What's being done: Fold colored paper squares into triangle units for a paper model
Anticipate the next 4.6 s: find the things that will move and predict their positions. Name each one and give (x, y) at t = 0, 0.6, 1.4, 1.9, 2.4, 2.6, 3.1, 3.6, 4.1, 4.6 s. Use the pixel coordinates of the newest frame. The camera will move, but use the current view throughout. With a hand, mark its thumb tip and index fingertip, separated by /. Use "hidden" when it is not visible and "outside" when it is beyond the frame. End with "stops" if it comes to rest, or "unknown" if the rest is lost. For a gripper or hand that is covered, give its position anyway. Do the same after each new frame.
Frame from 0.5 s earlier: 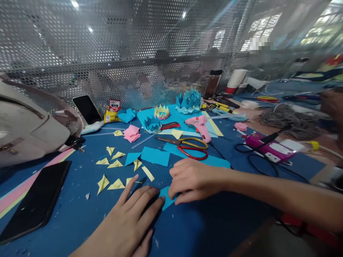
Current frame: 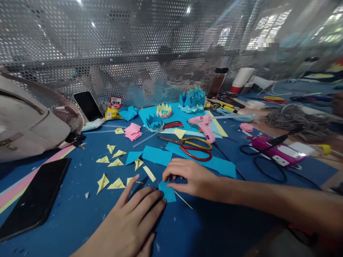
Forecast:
left hand: (147, 221)/(169, 202) (145, 222)/(166, 198) (145, 221)/(165, 198) (146, 222)/(167, 197) (145, 224)/(168, 199) (147, 226)/(169, 199) (146, 223)/(167, 199) (145, 229)/(170, 202) (150, 214)/(169, 205) (163, 191)/(169, 192)
right hand: (168, 184)/(165, 184) (165, 184)/(163, 182) (170, 186)/(166, 188) (171, 190)/(168, 189) (175, 189)/(184, 188) (176, 184)/(190, 186) (172, 195)/(162, 189) (169, 196)/(168, 183) (169, 186)/(171, 186) (172, 183)/(169, 176)

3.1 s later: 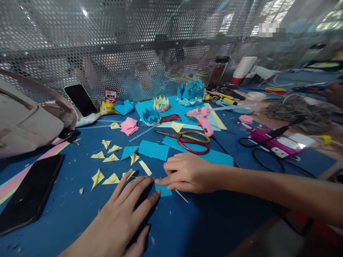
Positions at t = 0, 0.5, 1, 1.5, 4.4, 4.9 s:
blue folded paper piece: (163, 188) (164, 188) (166, 190) (167, 185) (168, 209) (168, 211)
left hand: (140, 217)/(163, 194) (140, 222)/(166, 196) (145, 209)/(164, 200) (158, 186)/(164, 186) unknown
right hand: (167, 189)/(158, 183) (165, 191)/(164, 177) (164, 180)/(167, 180) (167, 177)/(164, 171) (169, 201)/(165, 197) (169, 204)/(165, 199)

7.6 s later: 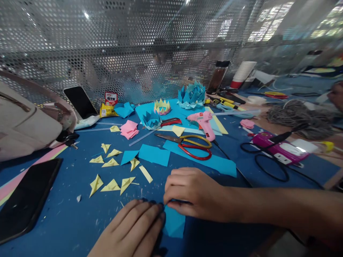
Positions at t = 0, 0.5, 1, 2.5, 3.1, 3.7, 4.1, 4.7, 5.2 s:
blue folded paper piece: (174, 221) (173, 222) (174, 220) (173, 219) (173, 219) (173, 217) (173, 219) (168, 217) (168, 215)
left hand: (164, 253)/(166, 218) (154, 244)/(167, 225) (166, 254)/(166, 219) (158, 229)/(166, 214) (156, 227)/(166, 213) (162, 234)/(168, 218) (159, 231)/(167, 215) (170, 255)/(171, 225) (159, 238)/(164, 220)
right hand: (167, 204)/(168, 205) (172, 210)/(175, 205) (168, 209)/(170, 202) (166, 199)/(169, 200) (169, 205)/(170, 203) (165, 199)/(167, 198) (167, 208)/(168, 203) (168, 198)/(172, 199) (169, 205)/(169, 203)

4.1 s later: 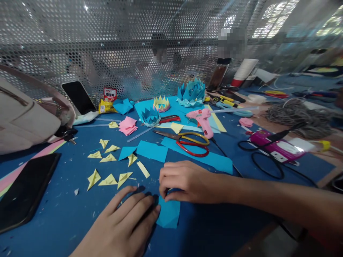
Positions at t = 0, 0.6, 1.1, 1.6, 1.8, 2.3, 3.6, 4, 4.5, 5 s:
left hand: (154, 223)/(162, 208) (164, 245)/(166, 218) (154, 230)/(160, 213) (158, 235)/(159, 209) (155, 234)/(158, 208) (152, 234)/(157, 209) (151, 230)/(159, 210) (151, 232)/(160, 210) (152, 232)/(160, 210) (157, 190)/(159, 200)
right hand: (163, 202)/(164, 198) (165, 193)/(168, 193) (164, 199)/(165, 197) (164, 194)/(166, 196) (163, 193)/(165, 195) (166, 196)/(165, 197) (167, 195)/(166, 197) (165, 217)/(165, 200) (167, 207)/(170, 201) (162, 203)/(168, 192)

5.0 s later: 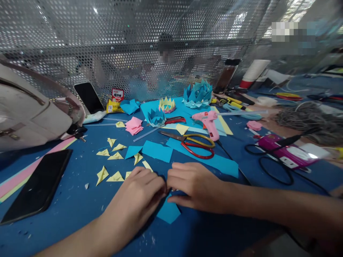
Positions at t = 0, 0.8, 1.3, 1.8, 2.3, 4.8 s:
left hand: (162, 189)/(164, 198) (160, 190)/(161, 198) (159, 191)/(161, 199) (158, 193)/(158, 203) (158, 208)/(161, 211) (162, 231)/(173, 219)
right hand: (167, 202)/(172, 192) (170, 193)/(171, 193) (168, 193)/(169, 191) (166, 193)/(172, 191) (172, 201)/(180, 200) (167, 201)/(164, 196)

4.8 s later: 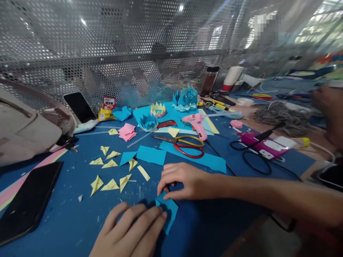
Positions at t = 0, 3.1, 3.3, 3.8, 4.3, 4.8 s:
left hand: (159, 230)/(168, 217) (153, 235)/(158, 209) (154, 232)/(159, 208) (152, 223)/(161, 211) (154, 229)/(162, 208) (149, 221)/(159, 208)
right hand: (162, 201)/(159, 197) (168, 190)/(167, 192) (162, 198)/(163, 188) (164, 195)/(166, 194) (160, 192)/(163, 194) (163, 198)/(169, 195)

